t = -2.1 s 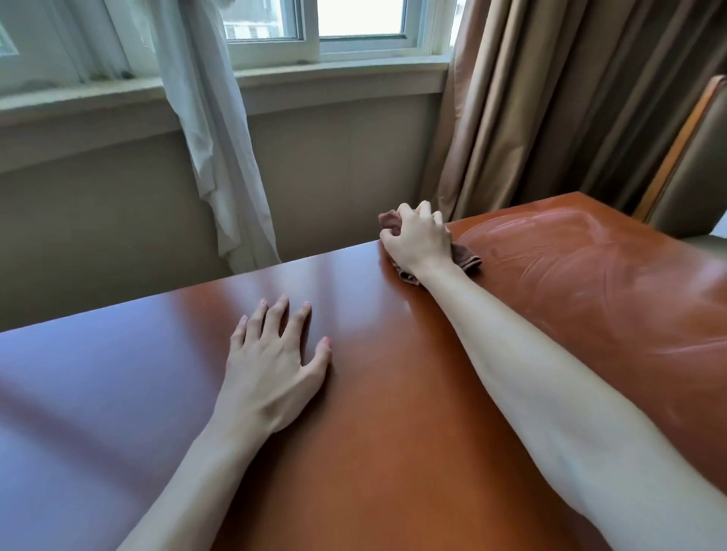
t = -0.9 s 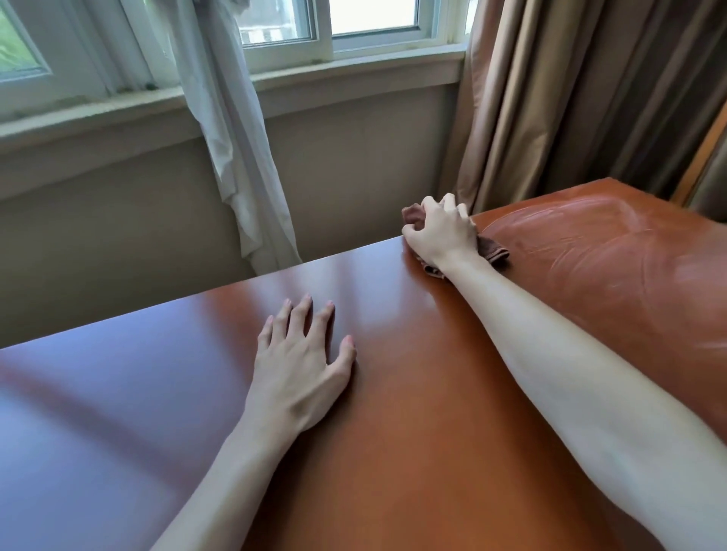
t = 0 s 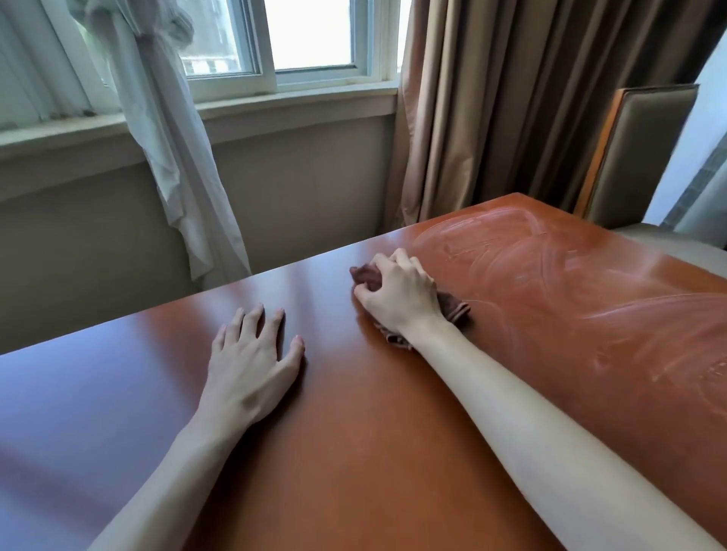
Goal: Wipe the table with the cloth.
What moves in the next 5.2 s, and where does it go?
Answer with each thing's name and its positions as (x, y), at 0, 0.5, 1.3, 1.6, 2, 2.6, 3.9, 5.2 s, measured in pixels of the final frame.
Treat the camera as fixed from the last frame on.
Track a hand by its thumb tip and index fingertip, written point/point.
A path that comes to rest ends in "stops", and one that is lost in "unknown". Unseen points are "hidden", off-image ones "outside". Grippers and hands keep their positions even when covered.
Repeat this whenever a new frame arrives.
brown cloth: (408, 304) (409, 307) (412, 259) (410, 247) (488, 481) (424, 253) stops
left hand: (297, 337)/(279, 306) (300, 336)/(281, 309) (349, 347)/(336, 310) (349, 348)/(336, 311) (351, 351)/(335, 320) (349, 348)/(336, 312) (348, 349)/(336, 312) (344, 343)/(336, 311)
right hand: (363, 288)/(376, 282) (362, 294)/(375, 287) (369, 248)/(372, 245) (373, 241)/(382, 240) (422, 476)/(420, 444) (387, 241)/(396, 238) stops

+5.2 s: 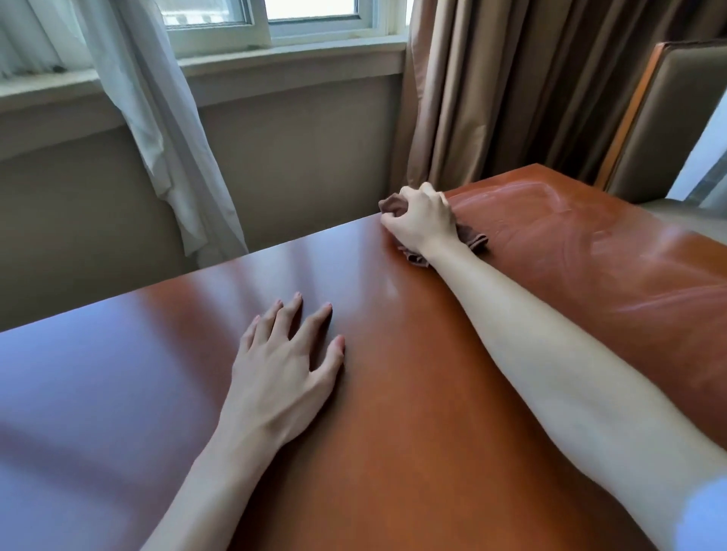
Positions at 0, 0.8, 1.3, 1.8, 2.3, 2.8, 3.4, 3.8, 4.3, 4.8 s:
brown cloth: (433, 229) outside (434, 220) (476, 363) (484, 346) (448, 210) (518, 521) (461, 231) (390, 328) (366, 442)
left hand: (336, 340)/(328, 301) (338, 347)/(326, 309) (337, 340)/(326, 301) (342, 347)/(328, 308) (339, 345)/(327, 308) (337, 343)/(327, 302) (338, 351)/(324, 311) (334, 343)/(327, 302) (302, 335)/(304, 314) (116, 547)/(139, 482)
right hand: (389, 218)/(399, 215) outside/(445, 516) (390, 208)/(402, 207) (417, 344)/(427, 330) (420, 319)/(435, 311) (408, 199)/(418, 199) (441, 506)/(440, 465) (417, 214)/(429, 214) (325, 323)/(335, 310) (273, 412)/(302, 392)

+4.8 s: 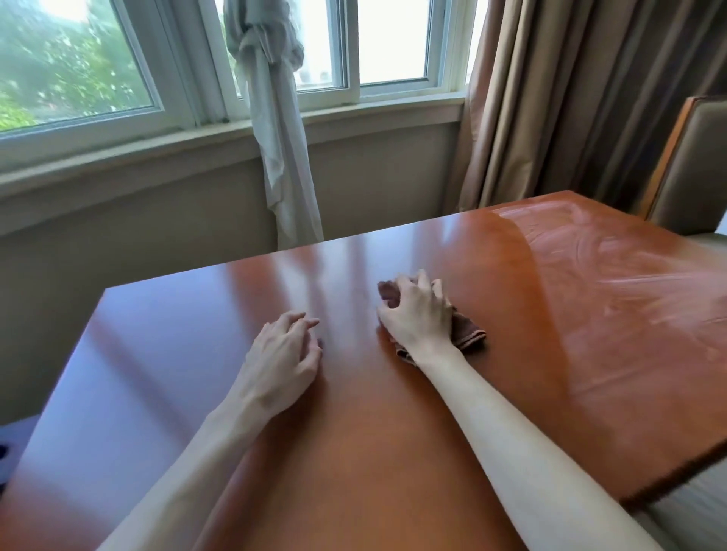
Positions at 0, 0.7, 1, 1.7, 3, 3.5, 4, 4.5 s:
brown cloth: (431, 324) (392, 246) (330, 277) (593, 406) (399, 495) outside (650, 441) (591, 450)
left hand: (312, 339)/(314, 323) (287, 297)/(275, 281) (290, 298)/(278, 282) (473, 373)/(463, 343) outside/(291, 459) outside (471, 469)/(462, 432) (461, 432)/(458, 407)
right hand: (381, 299)/(395, 296) (361, 235)/(368, 232) (294, 275)/(299, 266) (526, 376)/(533, 360) (327, 486)/(338, 456) outside (575, 400)/(591, 388) (528, 420)/(529, 399)

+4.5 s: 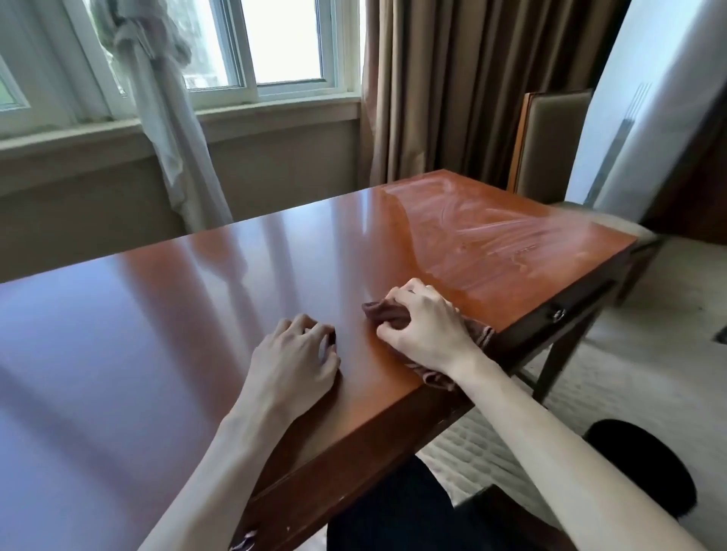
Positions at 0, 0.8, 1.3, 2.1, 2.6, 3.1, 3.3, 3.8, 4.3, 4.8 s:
brown cloth: (428, 339) (405, 221) (412, 284) (410, 207) (411, 294) (408, 208) (405, 183) (402, 185) (408, 195) (394, 209)
left hand: (332, 344)/(334, 330) (348, 243)/(342, 230) (347, 244)/(342, 235) (346, 242)/(342, 229) (346, 244)/(342, 235) (343, 221)/(340, 211) stops
right hand: (383, 325)/(386, 313) (374, 209)/(382, 208) (378, 275)/(382, 268) (381, 197)/(389, 198) (376, 287)/(378, 279) (379, 198)/(386, 198) (381, 177)/(388, 177) (376, 179)/(380, 178) (380, 190)/(383, 187) (370, 209)/(372, 205)

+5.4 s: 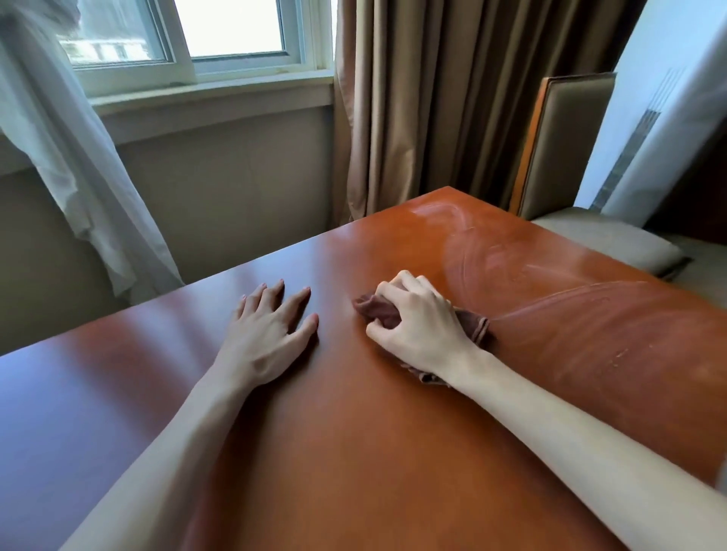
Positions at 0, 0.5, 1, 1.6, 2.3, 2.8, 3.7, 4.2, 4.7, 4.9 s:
brown cloth: (423, 332) (417, 251) (413, 258) (422, 279) (431, 347) (426, 276) (412, 362) (442, 320) (429, 253) (426, 346)
left hand: (313, 317)/(306, 287) (310, 311)/(307, 282) (311, 313)/(306, 286) (309, 313)/(305, 285) (310, 316)/(306, 290) (310, 313)/(306, 285) (314, 315)/(309, 288) (331, 332)/(332, 306) stops
right hand: (372, 323)/(377, 310) (375, 236)/(380, 232) (372, 249)/(375, 242) (375, 264)/(383, 256) (378, 337)/(386, 325) (380, 261)/(393, 256) (361, 363)/(363, 342) (391, 304)/(399, 294) (387, 243)/(395, 238) (378, 340)/(383, 324)

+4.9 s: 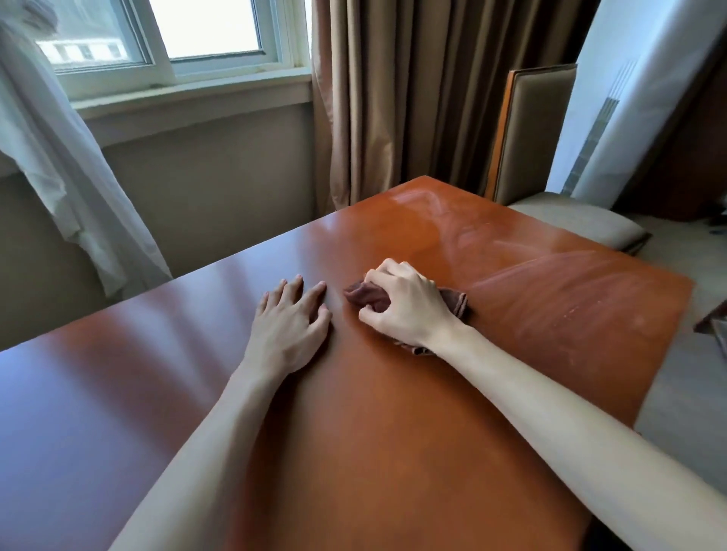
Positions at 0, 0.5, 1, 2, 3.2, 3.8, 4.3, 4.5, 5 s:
brown cloth: (407, 311) (405, 272) (387, 249) (343, 294) (504, 465) (492, 423) outside outside outside
left hand: (322, 306)/(322, 282) (322, 303)/(322, 279) (315, 295)/(324, 280) (141, 426)/(153, 378) (396, 414)/(385, 364) (388, 428)/(373, 376) outside outside outside
right hand: (364, 309)/(368, 295) (360, 262)/(368, 254) (346, 242)/(355, 237) (300, 281)/(309, 272) (439, 451)/(439, 424) (432, 412)/(433, 387) (426, 525)/(447, 486) outside outside/(446, 509)

